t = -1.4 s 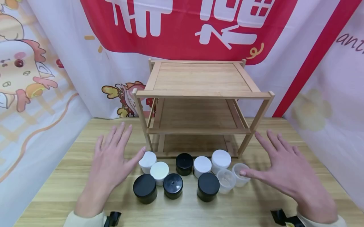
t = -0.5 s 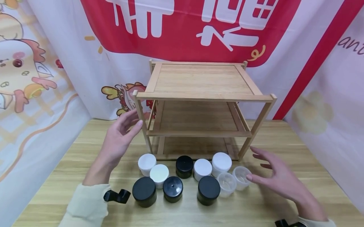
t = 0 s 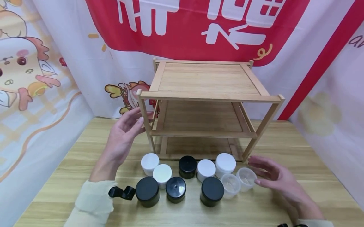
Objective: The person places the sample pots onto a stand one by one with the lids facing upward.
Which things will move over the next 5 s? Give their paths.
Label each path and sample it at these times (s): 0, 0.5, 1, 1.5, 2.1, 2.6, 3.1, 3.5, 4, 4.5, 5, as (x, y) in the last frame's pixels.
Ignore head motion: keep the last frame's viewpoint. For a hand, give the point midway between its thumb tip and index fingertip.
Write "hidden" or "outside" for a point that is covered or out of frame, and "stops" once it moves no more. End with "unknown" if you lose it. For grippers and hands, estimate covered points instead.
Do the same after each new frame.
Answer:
translucent plastic sample pot: (246, 179) (246, 179) (246, 179) (246, 179) (246, 179) (246, 179) (248, 176) (249, 173) (252, 170) (256, 166) (279, 149)
right hand: (250, 169) (248, 174) (246, 176) (245, 178) (245, 176) (244, 175) (246, 174) (247, 172) (252, 168) (257, 165) (279, 150)

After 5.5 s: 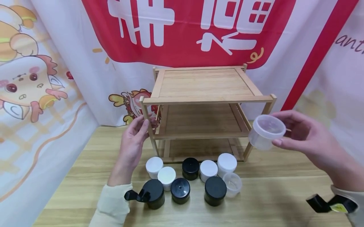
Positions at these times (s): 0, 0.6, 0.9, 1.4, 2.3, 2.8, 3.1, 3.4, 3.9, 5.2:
translucent plastic sample pot: (267, 132) (236, 107) (219, 92) (202, 86) (182, 81) (177, 77) (175, 74) (172, 71) (171, 69) (170, 67)
right hand: (267, 130) (237, 101) (220, 86) (201, 78) (181, 77) (175, 73) (174, 69) (172, 65) (171, 63) (169, 66)

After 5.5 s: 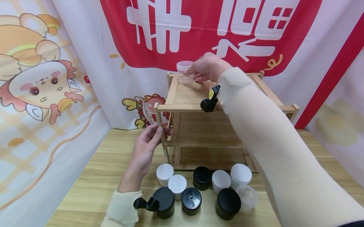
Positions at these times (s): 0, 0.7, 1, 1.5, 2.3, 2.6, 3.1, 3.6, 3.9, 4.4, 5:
right hand: (185, 72) (185, 72) (184, 70) (183, 67) (207, 78) (236, 99) (253, 140) (250, 160) (247, 163) (245, 168) (241, 171)

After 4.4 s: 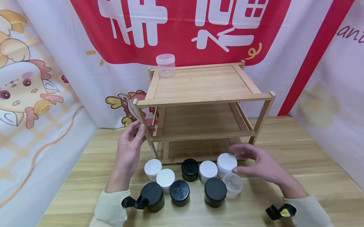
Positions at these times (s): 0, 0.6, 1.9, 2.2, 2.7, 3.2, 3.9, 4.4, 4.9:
large white sample pot: (226, 165) (226, 165) (226, 165) (226, 165) (226, 165) (228, 160) (229, 155) (226, 147) (219, 144)
right hand: (228, 158) (225, 161) (224, 162) (224, 162) (224, 162) (226, 157) (227, 151) (225, 141) (219, 136)

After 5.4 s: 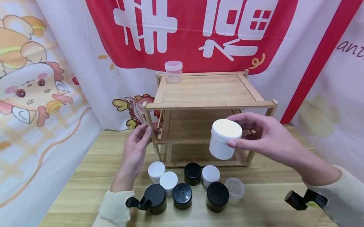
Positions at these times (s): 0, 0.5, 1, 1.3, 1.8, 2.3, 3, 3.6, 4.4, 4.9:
large white sample pot: (225, 139) (224, 131) (225, 114) (219, 100) (208, 95) (201, 92) (197, 89) (187, 85) (176, 79) (172, 77)
right hand: (225, 132) (223, 122) (225, 105) (220, 90) (206, 88) (200, 85) (194, 80) (185, 77) (175, 73) (170, 72)

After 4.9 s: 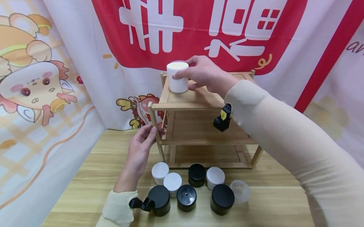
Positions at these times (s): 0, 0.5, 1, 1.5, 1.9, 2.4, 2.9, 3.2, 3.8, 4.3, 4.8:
right hand: (176, 72) (176, 73) (178, 74) (181, 72) (199, 65) (229, 81) (243, 108) (243, 129) (240, 154) (236, 165) (238, 177)

